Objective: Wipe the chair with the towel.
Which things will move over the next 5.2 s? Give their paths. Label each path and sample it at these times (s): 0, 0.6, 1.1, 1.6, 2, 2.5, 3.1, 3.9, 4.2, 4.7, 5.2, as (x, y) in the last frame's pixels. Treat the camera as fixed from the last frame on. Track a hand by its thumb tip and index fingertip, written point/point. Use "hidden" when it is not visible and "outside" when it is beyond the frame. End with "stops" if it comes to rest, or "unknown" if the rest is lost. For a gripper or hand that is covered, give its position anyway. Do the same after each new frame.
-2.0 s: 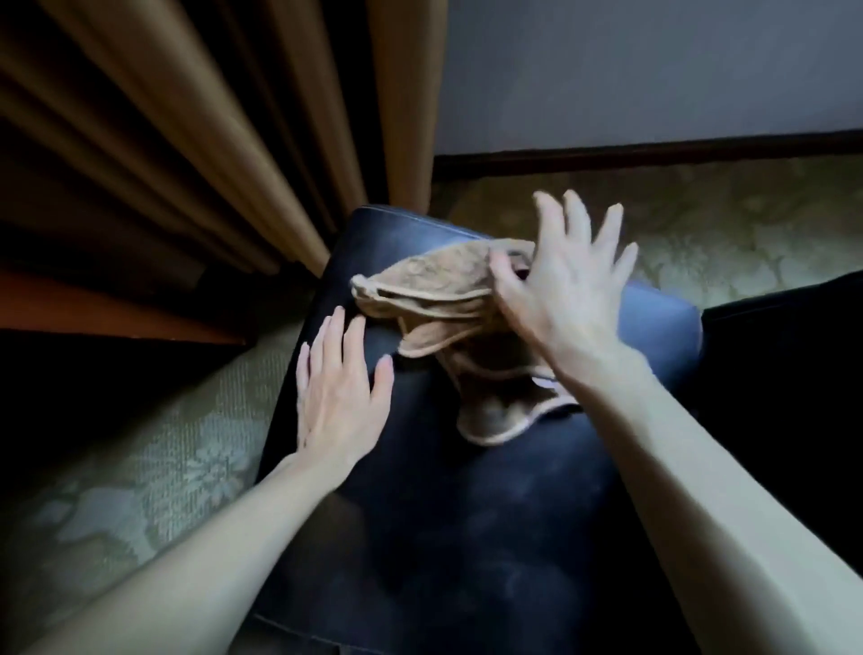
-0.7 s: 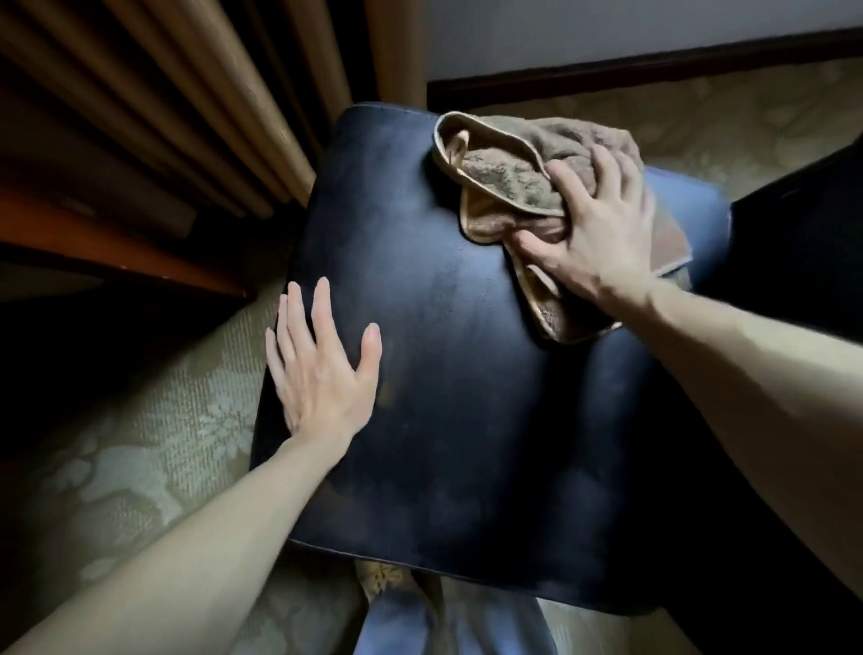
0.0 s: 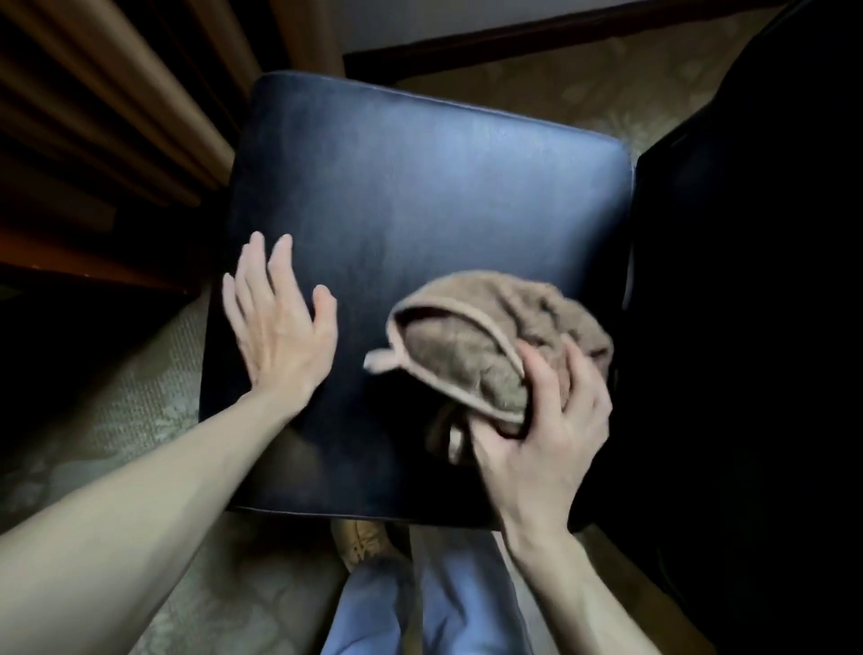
brown towel: (485, 348) (541, 127) (413, 405) (445, 393) (326, 501) (218, 494) (551, 436) (459, 399) (239, 537) (240, 414) (230, 432)
left hand: (314, 292)/(276, 241) (411, 274)/(407, 215) (417, 267)/(424, 208) (171, 413)/(212, 416) (155, 449)/(234, 448) (218, 498)/(248, 489) (204, 416)/(263, 416) (189, 451)/(255, 445) (178, 507)/(247, 495) (173, 513)/(270, 485) (178, 576)/(275, 518)
right hand: (478, 404)/(521, 345) (547, 120)/(586, 103) (401, 456)/(428, 415) (431, 439)/(465, 387) (361, 542)/(372, 464) (213, 580)/(248, 516) (540, 508)/(587, 473) (429, 470)/(463, 425) (269, 569)/(263, 522) (250, 500)/(238, 457) (164, 474)/(196, 427)

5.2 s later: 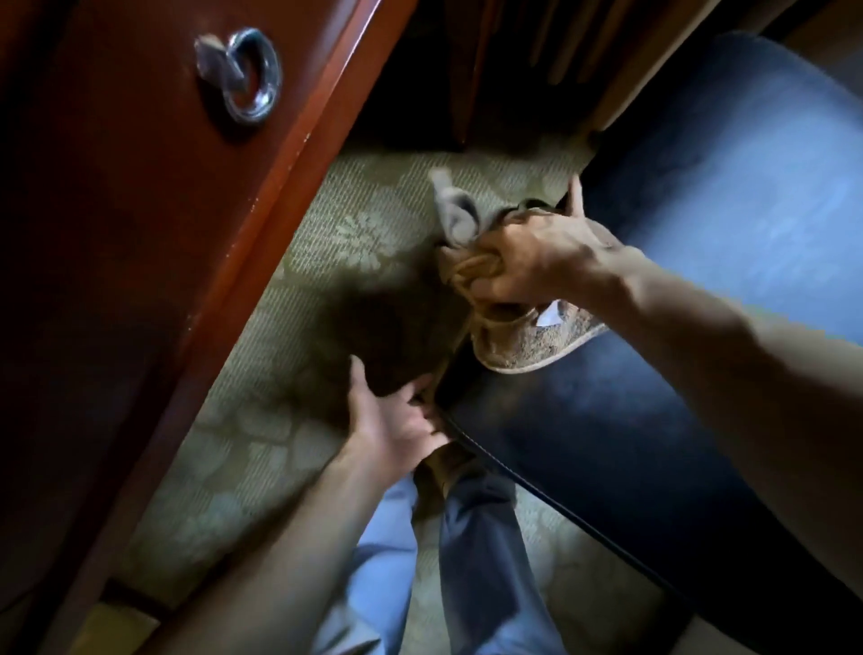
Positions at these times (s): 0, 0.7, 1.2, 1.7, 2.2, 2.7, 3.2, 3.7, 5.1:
brown towel: (519, 297) (502, 438) (544, 321) (552, 296) outside hidden hidden hidden hidden
left hand: (357, 356)/(431, 381) (376, 356)/(429, 373) (425, 324)/(449, 332) (435, 309)/(473, 319) (677, 241)/(685, 282) unknown
right hand: (461, 282)/(480, 265) (501, 461)/(504, 420) (503, 333)/(498, 307) (504, 285)/(529, 277) outside unknown

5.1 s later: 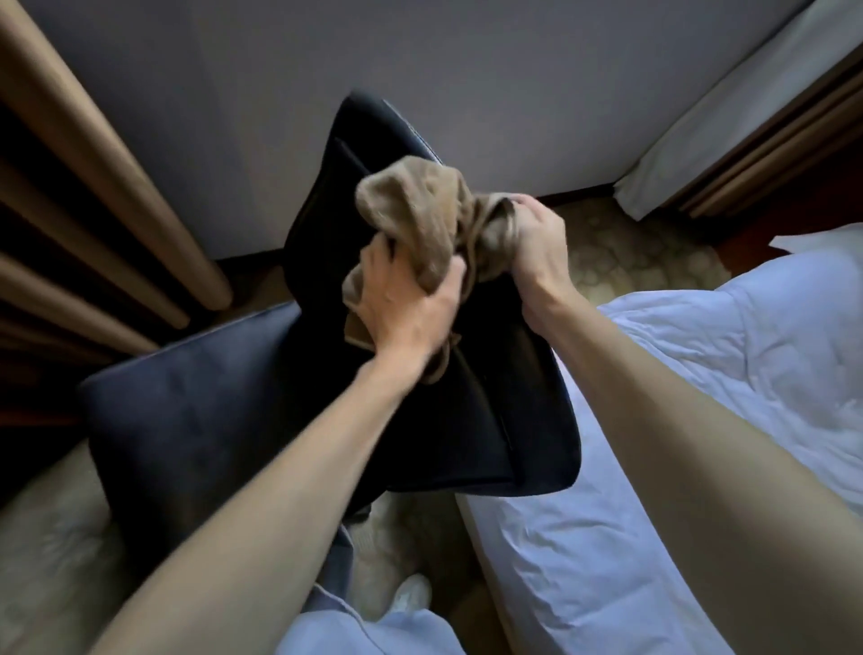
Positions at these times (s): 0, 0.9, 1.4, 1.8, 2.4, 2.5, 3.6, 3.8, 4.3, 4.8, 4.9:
brown towel: (425, 236) outside (484, 547) (426, 473) (334, 205) (306, 172) (412, 469) (367, 486) (349, 332) (289, 225) (294, 248)
black leather swivel chair: (344, 365) (336, 372) (338, 364) (335, 375) (391, 376) (387, 369) (353, 343) (353, 330) (385, 337) (406, 356) (402, 353)
left hand: (455, 258)/(410, 245) outside (522, 595)/(495, 578) (487, 517)/(468, 491) (353, 191)/(332, 210) (321, 152)/(297, 171) (450, 491)/(428, 472) (418, 488)/(394, 476) (384, 317)/(367, 315) (306, 205)/(294, 215) (317, 239)/(300, 247)
right hand: (503, 211)/(479, 213) (534, 372)/(508, 375) (541, 390)/(527, 374) (482, 305)/(500, 287) (454, 213)/(471, 223) (453, 212)/(469, 223) (404, 306)/(407, 232) (398, 335)/(395, 278) (380, 266)/(364, 211) (379, 262)/(366, 216) (376, 261)/(357, 216)

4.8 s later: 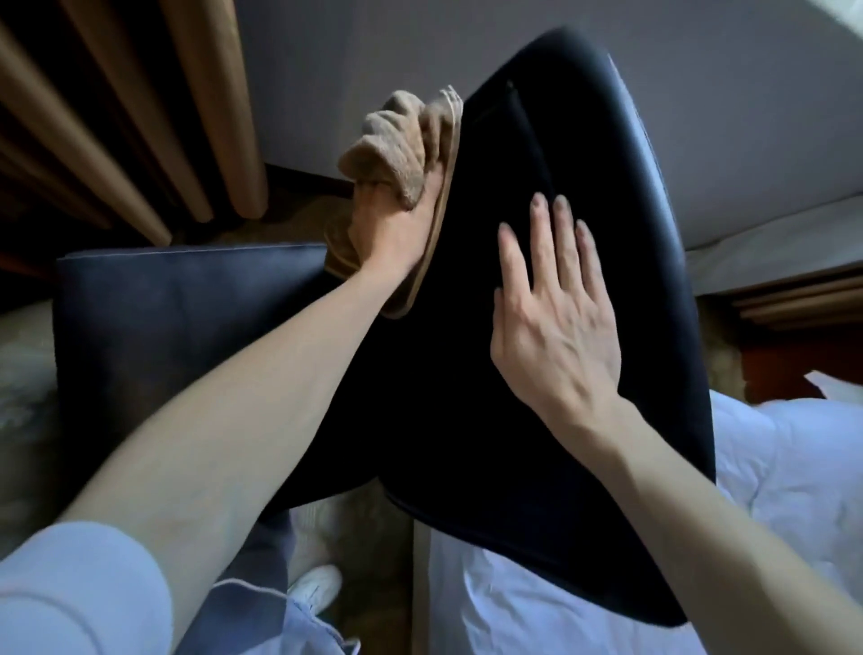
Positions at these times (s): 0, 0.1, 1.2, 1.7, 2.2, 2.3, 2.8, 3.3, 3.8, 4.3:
brown towel: (401, 176) (394, 206) (414, 439) (379, 182) (383, 312) (390, 359) (363, 530) (377, 395) (335, 232) (361, 425)
black leather swivel chair: (431, 351) (423, 359) (411, 362) (445, 358) (425, 393) (435, 404) (368, 410) (383, 347) (398, 311) (370, 362)
left hand: (438, 162)/(407, 164) (430, 209)/(398, 206) (452, 441)/(434, 410) (405, 173)/(364, 154) (417, 317)/(396, 298) (424, 372)/(403, 345) (393, 551)/(367, 515) (404, 391)/(385, 355) (350, 214)/(332, 214) (380, 413)/(377, 404)
right hand: (515, 280)/(526, 216) (511, 276)/(516, 211) (499, 325)/(518, 252) (497, 314)/(515, 245) (490, 321)/(511, 255) (496, 330)/(515, 266) (395, 426)/(403, 367) (405, 409)/(403, 352) (409, 405)/(414, 346) (405, 405)/(405, 344)

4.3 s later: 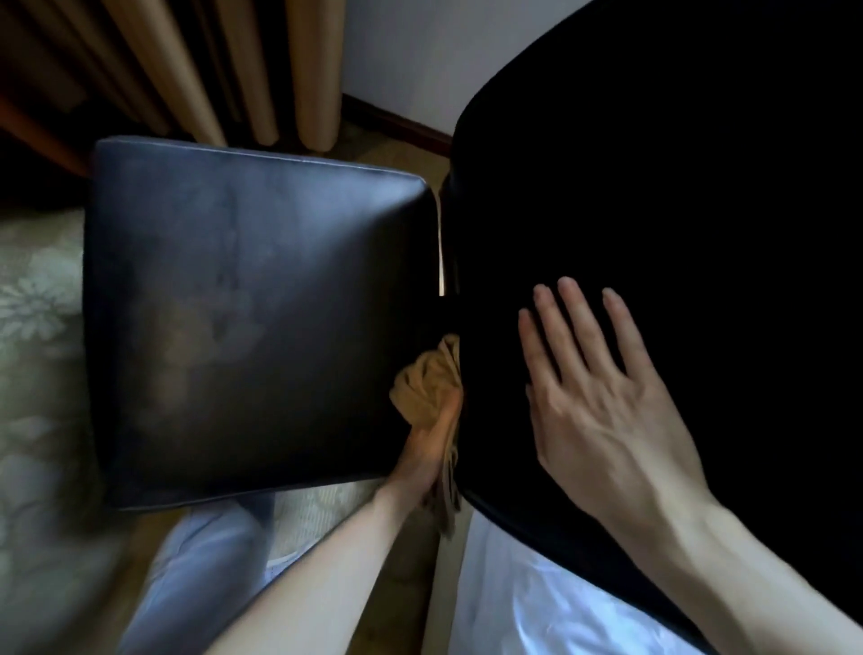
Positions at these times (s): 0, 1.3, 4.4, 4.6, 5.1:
brown towel: (431, 398) (434, 478) hidden (274, 495) (336, 345)
black leather swivel chair: hidden (510, 482) hidden (250, 337) hidden
left hand: (462, 387)/(451, 376) (448, 482)/(447, 489) unknown
right hand: (537, 376)/(553, 284) (533, 399)/(549, 304) unknown

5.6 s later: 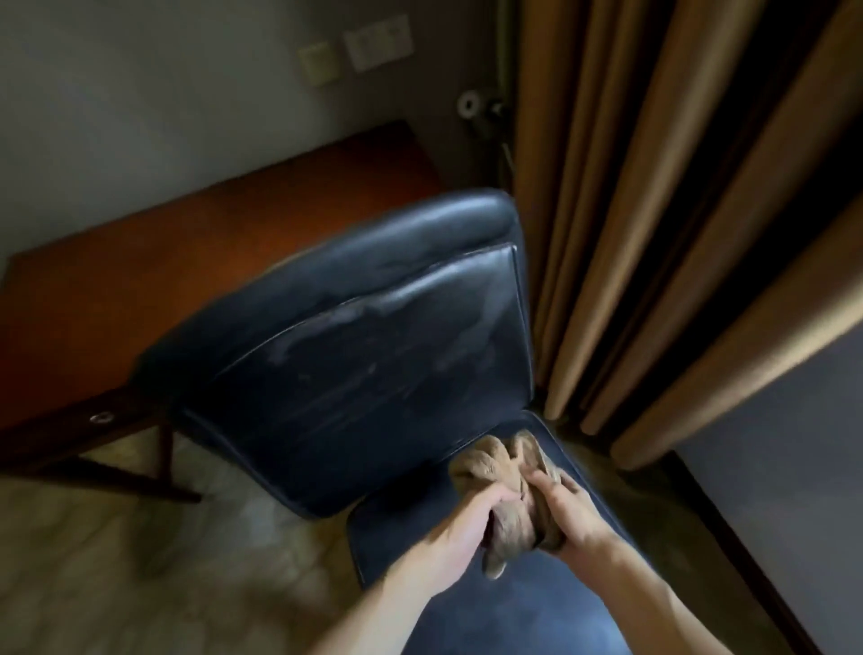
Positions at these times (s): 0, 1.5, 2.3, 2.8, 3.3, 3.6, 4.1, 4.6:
brown towel: (510, 497) (345, 334) (184, 492) (342, 614) outside outside outside outside
black leather swivel chair: (398, 412) (318, 472) (354, 488) (298, 627) outside outside outside outside
left hand: (522, 498)/(527, 496) (184, 314)/(206, 336) (135, 376)/(158, 399) outside/(43, 605) outside outside unknown
right hand: (516, 474)/(521, 472) (316, 361)/(364, 320) (158, 590)/(181, 491) outside/(326, 591) outside outside outside outside

